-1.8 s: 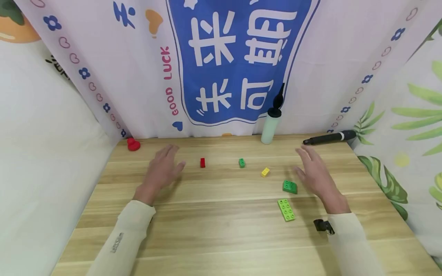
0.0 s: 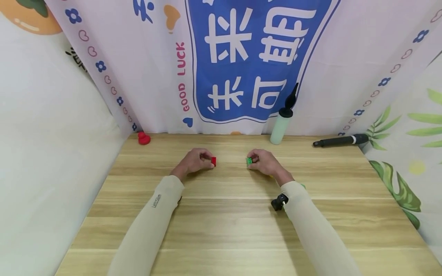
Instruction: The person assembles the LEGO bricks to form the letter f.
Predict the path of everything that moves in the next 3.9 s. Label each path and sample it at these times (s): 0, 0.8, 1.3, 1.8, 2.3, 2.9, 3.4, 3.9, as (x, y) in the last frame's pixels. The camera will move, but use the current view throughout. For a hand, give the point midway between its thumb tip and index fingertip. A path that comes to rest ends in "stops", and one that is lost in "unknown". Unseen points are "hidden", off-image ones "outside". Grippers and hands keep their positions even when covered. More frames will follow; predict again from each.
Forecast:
small green LEGO brick: (249, 161) (249, 162) (244, 160) (225, 155) (216, 157) stops
right hand: (242, 163) (241, 164) (235, 161) (218, 157) (209, 158) stops

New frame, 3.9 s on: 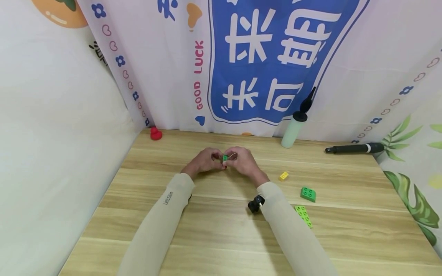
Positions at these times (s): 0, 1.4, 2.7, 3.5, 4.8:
flat lime green LEGO plate: (304, 216) (304, 216) (304, 216) (304, 216) (300, 207)
right hand: (217, 159) (218, 160) (235, 157) (293, 202) (291, 203)

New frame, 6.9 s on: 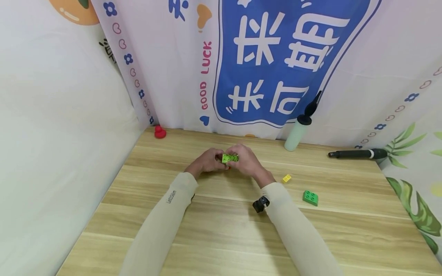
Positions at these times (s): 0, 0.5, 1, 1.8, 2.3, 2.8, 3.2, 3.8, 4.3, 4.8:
right hand: (220, 159) (220, 159) (220, 159) (220, 159) (221, 160) (221, 160) (223, 161) (223, 161) (253, 160) (275, 172)

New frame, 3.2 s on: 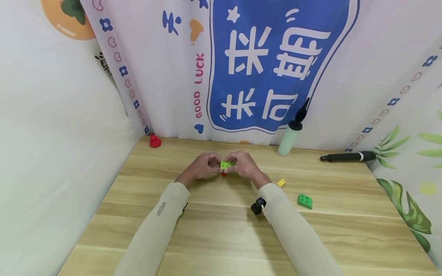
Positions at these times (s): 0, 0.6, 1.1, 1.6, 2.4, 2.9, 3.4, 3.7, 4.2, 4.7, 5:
small yellow LEGO brick: (281, 182) (281, 182) hidden hidden (282, 182) (278, 180) (265, 166) (250, 161) (232, 164) stops
right hand: (218, 167) (218, 167) (247, 165) (269, 176) (273, 184) (269, 180) (257, 167) (242, 162) (224, 165) stops

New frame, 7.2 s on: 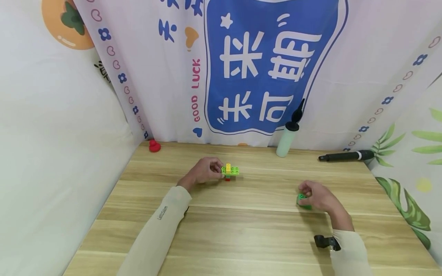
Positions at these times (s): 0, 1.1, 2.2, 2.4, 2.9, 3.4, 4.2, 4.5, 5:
wide green LEGO brick: (303, 201) (265, 163) (238, 163) (234, 164) stops
right hand: (292, 196) (253, 163) (225, 162) (222, 164) stops

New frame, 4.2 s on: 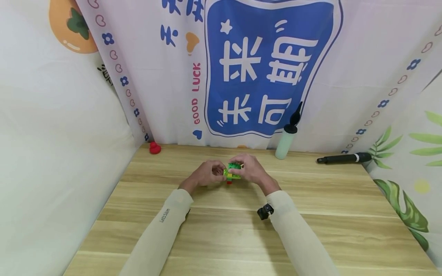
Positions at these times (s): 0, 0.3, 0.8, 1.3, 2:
right hand: (222, 167) (222, 167) (223, 168) (232, 171) (236, 179)

